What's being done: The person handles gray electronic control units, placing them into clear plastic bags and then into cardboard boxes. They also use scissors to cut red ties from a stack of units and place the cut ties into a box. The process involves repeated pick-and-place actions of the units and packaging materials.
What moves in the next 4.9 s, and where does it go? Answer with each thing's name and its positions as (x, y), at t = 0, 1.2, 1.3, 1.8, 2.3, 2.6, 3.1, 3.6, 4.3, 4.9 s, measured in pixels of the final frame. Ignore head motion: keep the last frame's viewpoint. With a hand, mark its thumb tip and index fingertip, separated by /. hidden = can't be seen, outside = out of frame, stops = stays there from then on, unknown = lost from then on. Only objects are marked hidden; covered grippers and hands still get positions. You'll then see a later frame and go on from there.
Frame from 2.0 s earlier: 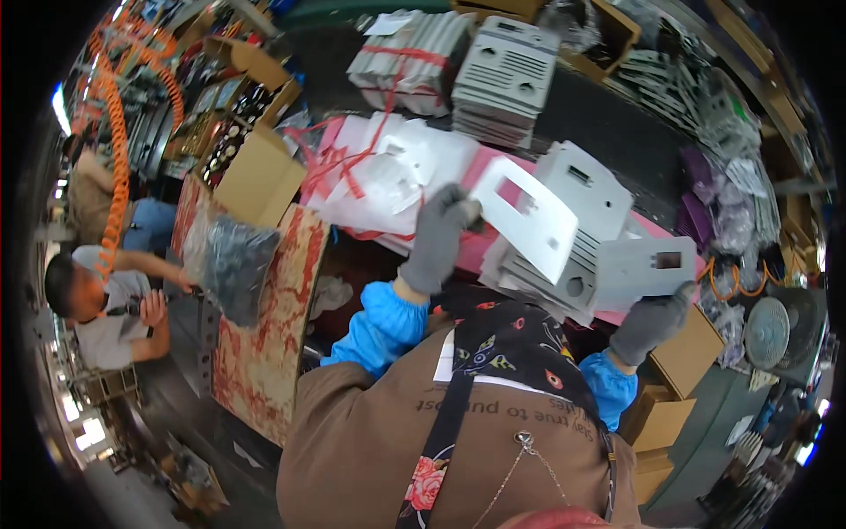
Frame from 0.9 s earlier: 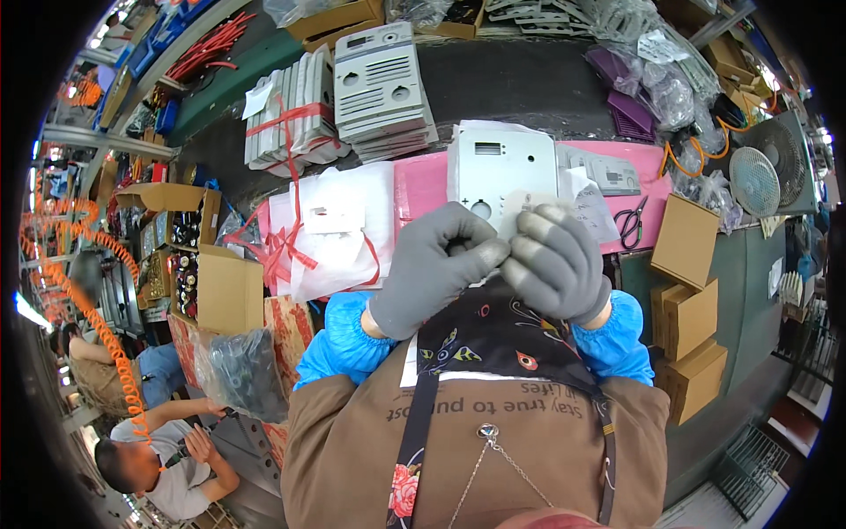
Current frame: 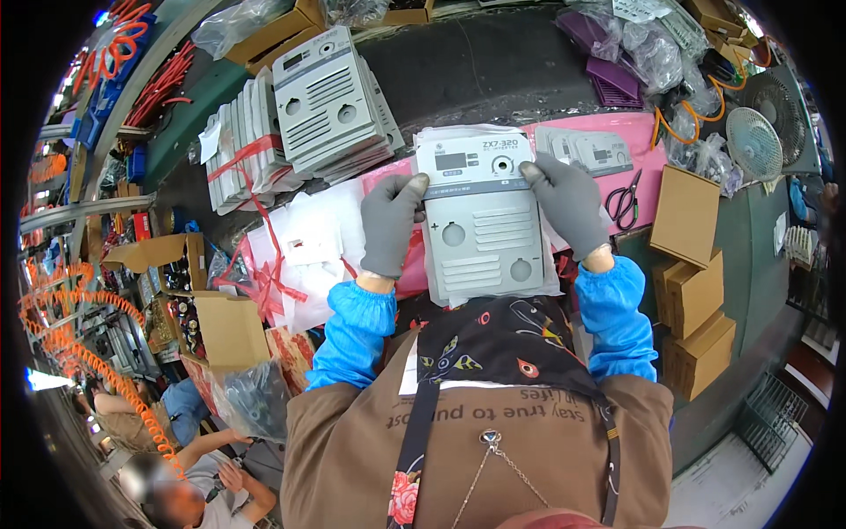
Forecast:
printed ZX7-320 label: (476, 165) (476, 170) (475, 170) (476, 170) (467, 167) (471, 165) (473, 170) (477, 171) (464, 160) (467, 146)
left hand: (422, 178)/(424, 187) (425, 187)/(425, 195) (425, 187)/(426, 194) (427, 186)/(426, 194) (412, 187)/(412, 197) (410, 182)/(411, 198) (419, 189)/(417, 198) (428, 186)/(427, 194) (415, 180)/(402, 196) (465, 179)/(453, 132)
right hand: (527, 166)/(537, 176) (524, 173)/(537, 185) (524, 173)/(539, 185) (525, 171)/(538, 183) (514, 179)/(513, 179) (515, 180)/(517, 172) (522, 177)/(526, 184) (526, 172)/(538, 184) (517, 186)/(518, 183) (499, 163)/(504, 165)

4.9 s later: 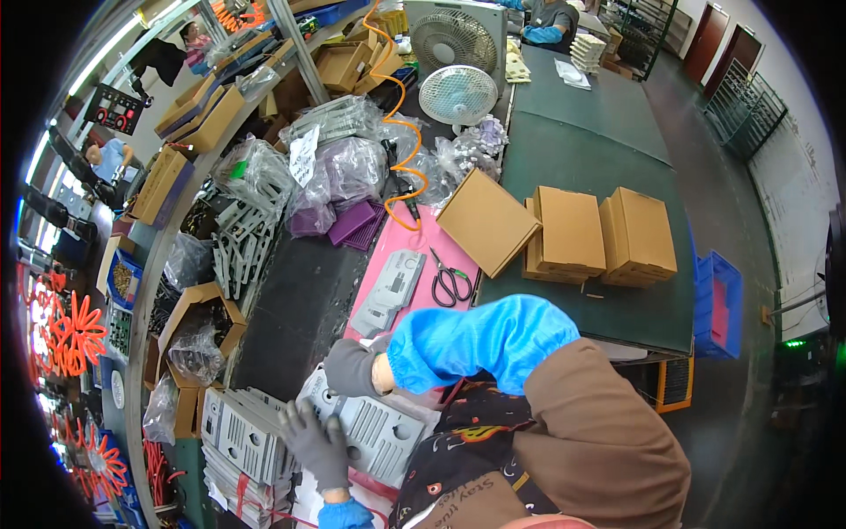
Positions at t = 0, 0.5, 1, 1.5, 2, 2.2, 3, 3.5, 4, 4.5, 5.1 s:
gray vented metal panel: (364, 426) (368, 434) (373, 428) (378, 448) (338, 471) (344, 488) (397, 455) (362, 440) (362, 429) stops
printed ZX7-320 label: (319, 397) (323, 420) (328, 413) (327, 431) hidden hidden hidden hidden hidden hidden hidden
thin white protective sheet: hidden hidden hidden hidden (351, 417) (351, 417) (313, 388) (400, 303) (418, 323) (344, 313) (307, 500)
left hand: (332, 417)/(300, 402) (342, 469)/(327, 461) (333, 458)/(332, 451) (322, 465)/(341, 460) (318, 476)/(336, 453) (320, 477)/(336, 450) (360, 466)/(348, 427) (356, 469)/(334, 440) (354, 461)/(316, 452) (323, 463)/(289, 454) (311, 471)/(297, 479)
right hand: (344, 383)/(348, 380) (372, 420)/(368, 401) (372, 430)/(377, 406) (381, 447)/(374, 422) (378, 472)/(354, 446) (399, 464)/(374, 452) (397, 429)/(344, 401) (433, 306)/(429, 297) (447, 342)/(441, 330) (395, 370)/(376, 355) (378, 444)/(366, 438)

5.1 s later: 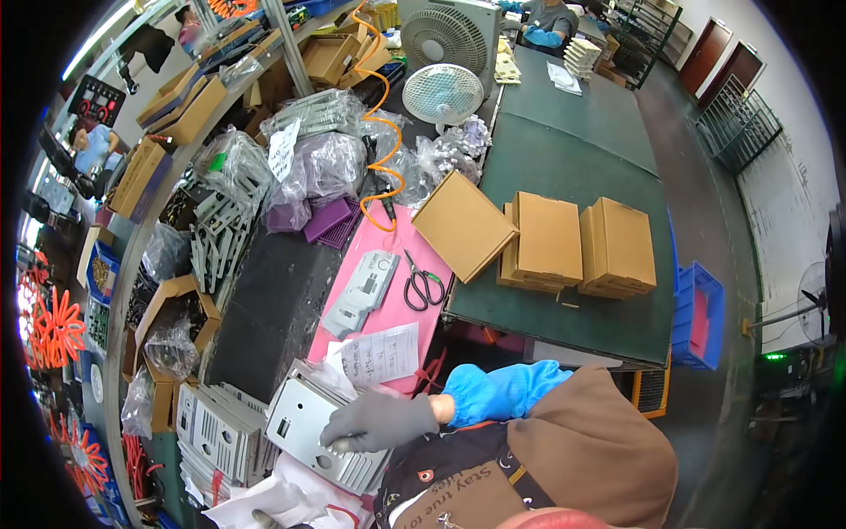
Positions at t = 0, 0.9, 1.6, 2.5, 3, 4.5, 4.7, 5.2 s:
printed ZX7-320 label: hidden (365, 287) (368, 287) (311, 461) (341, 439) (344, 446) (317, 455) (332, 451)
white label backing paper: hidden hidden hidden hidden (320, 453) (291, 489) stops
thin white protective sheet: (278, 500) (307, 495) (295, 508) stops
left hand: (281, 471)/(268, 479) (275, 505)/(260, 515) (267, 485)/(238, 483) (310, 463)/(308, 465) (313, 479)/(312, 472) (324, 489)/(329, 493) (319, 492)/(326, 499) (325, 484)/(329, 484)
right hand: (342, 451)/(330, 443) (397, 297)/(383, 292) (376, 275)/(363, 271) (338, 465)/(294, 451) (324, 412)/(321, 408) (353, 494)/(344, 494) (354, 479)/(339, 478) (366, 418)/(370, 412)

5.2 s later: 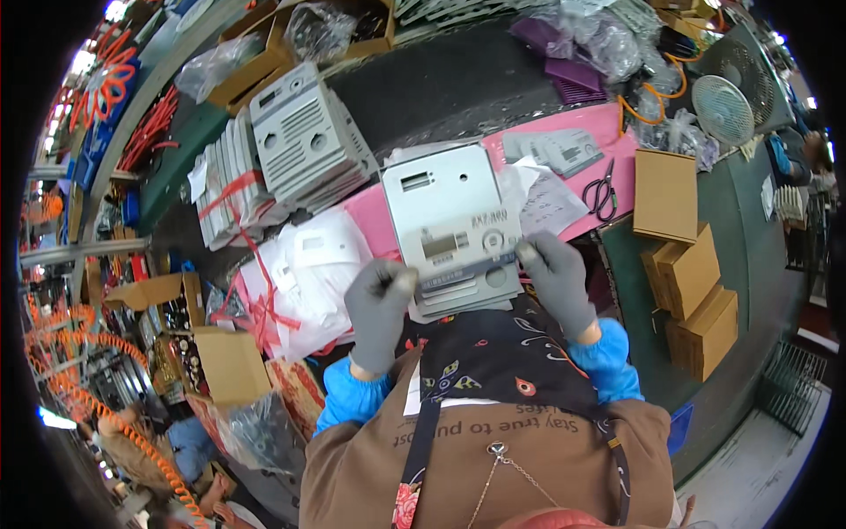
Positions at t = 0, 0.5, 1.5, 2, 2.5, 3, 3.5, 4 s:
printed ZX7-320 label: (463, 247) (439, 178) (439, 178) (442, 185) (442, 183) (444, 186) (442, 182) (440, 181)
left hand: (409, 274)/(411, 277) (392, 200)/(396, 208) (389, 200)/(390, 211) (392, 205)/(392, 213) (397, 204)/(397, 212) stops
right hand: (522, 248)/(522, 245) (494, 179)/(506, 184) (488, 189)/(495, 193) (495, 188)/(500, 195) (499, 188)/(508, 197) unknown

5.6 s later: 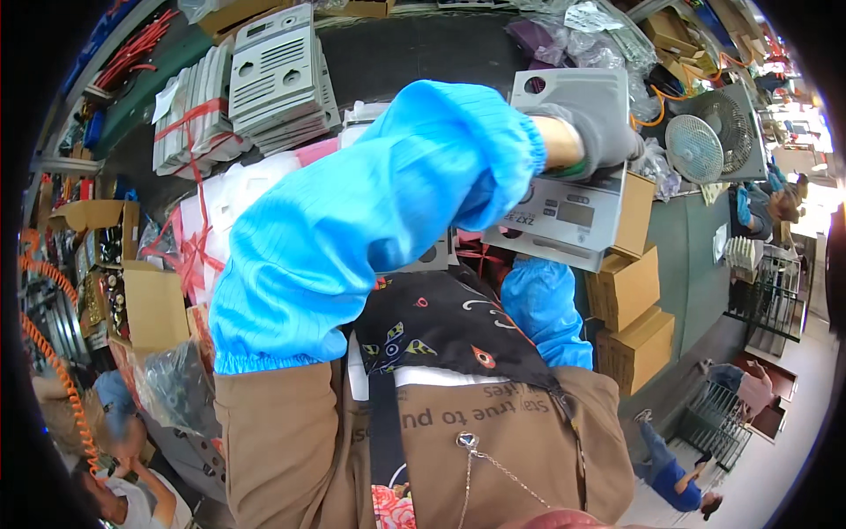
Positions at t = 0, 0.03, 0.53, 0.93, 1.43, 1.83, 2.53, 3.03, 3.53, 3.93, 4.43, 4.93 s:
gray vented metal panel: (562, 179) (564, 179) (505, 97) (435, 44) (413, 61) stops
gray vented metal panel: (426, 251) (426, 251) (426, 251) (394, 186) (396, 196) (393, 179) stops
printed ZX7-320 label: (555, 212) (557, 211) (499, 53) (435, 20) (409, 39) stops
printed ZX7-320 label: hidden hidden hidden hidden hidden (552, 138) (542, 148) (464, 196) (423, 204) (406, 210) (463, 173) (501, 152)
white label backing paper: hidden hidden hidden hidden hidden hidden hidden hidden hidden hidden (426, 162) (284, 192)
left hand: (631, 147)/(602, 146) (633, 146)/(605, 146) (494, 92)/(478, 90) (460, 196)/(441, 142) (454, 197)/(434, 146) (484, 207)/(486, 165) (515, 240)/(515, 225) (496, 188)/(472, 170) (456, 187)/(442, 182) (451, 185)/(431, 193) (367, 199)/(374, 188) (250, 205)/(245, 214)
right hand: (555, 171)/(522, 157) (558, 171)/(525, 155) (537, 108)/(523, 96) (454, 43)/(453, 34) (467, 63)/(469, 54) (466, 222)/(471, 211) (533, 170)/(522, 154) (496, 174)/(496, 142) (477, 165)/(468, 125) (485, 157)/(453, 120) (521, 141)/(516, 121) (569, 147)/(576, 128)

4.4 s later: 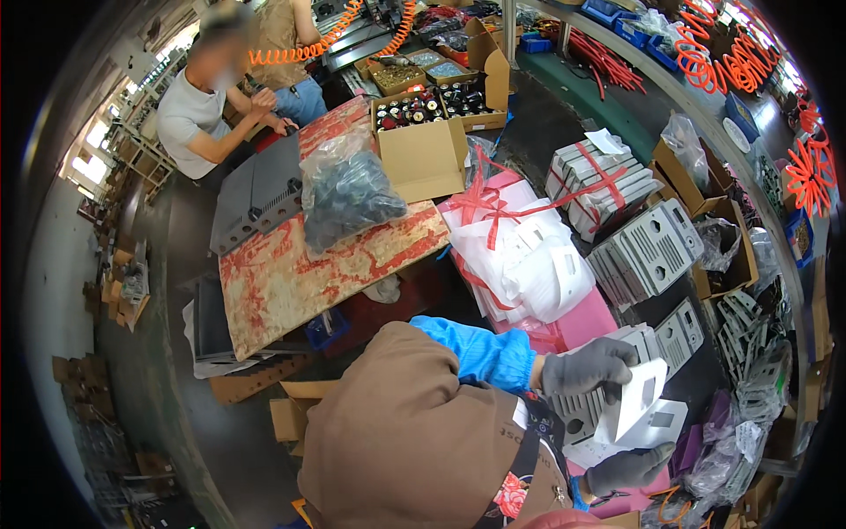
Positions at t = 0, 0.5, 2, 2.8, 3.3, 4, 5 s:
printed ZX7-320 label: (648, 430) (658, 443) (672, 411) (679, 375) (683, 373) stops
white label backing paper: (634, 399) (555, 280) (539, 259) stops
left hand: (624, 382)/(628, 382) (549, 259)/(541, 256) (584, 397)/(583, 391) (616, 339)/(606, 341) stops
right hand: (665, 450)/(673, 440) (666, 479)/(678, 476) (598, 467)/(588, 466) (630, 409)/(621, 417) stops

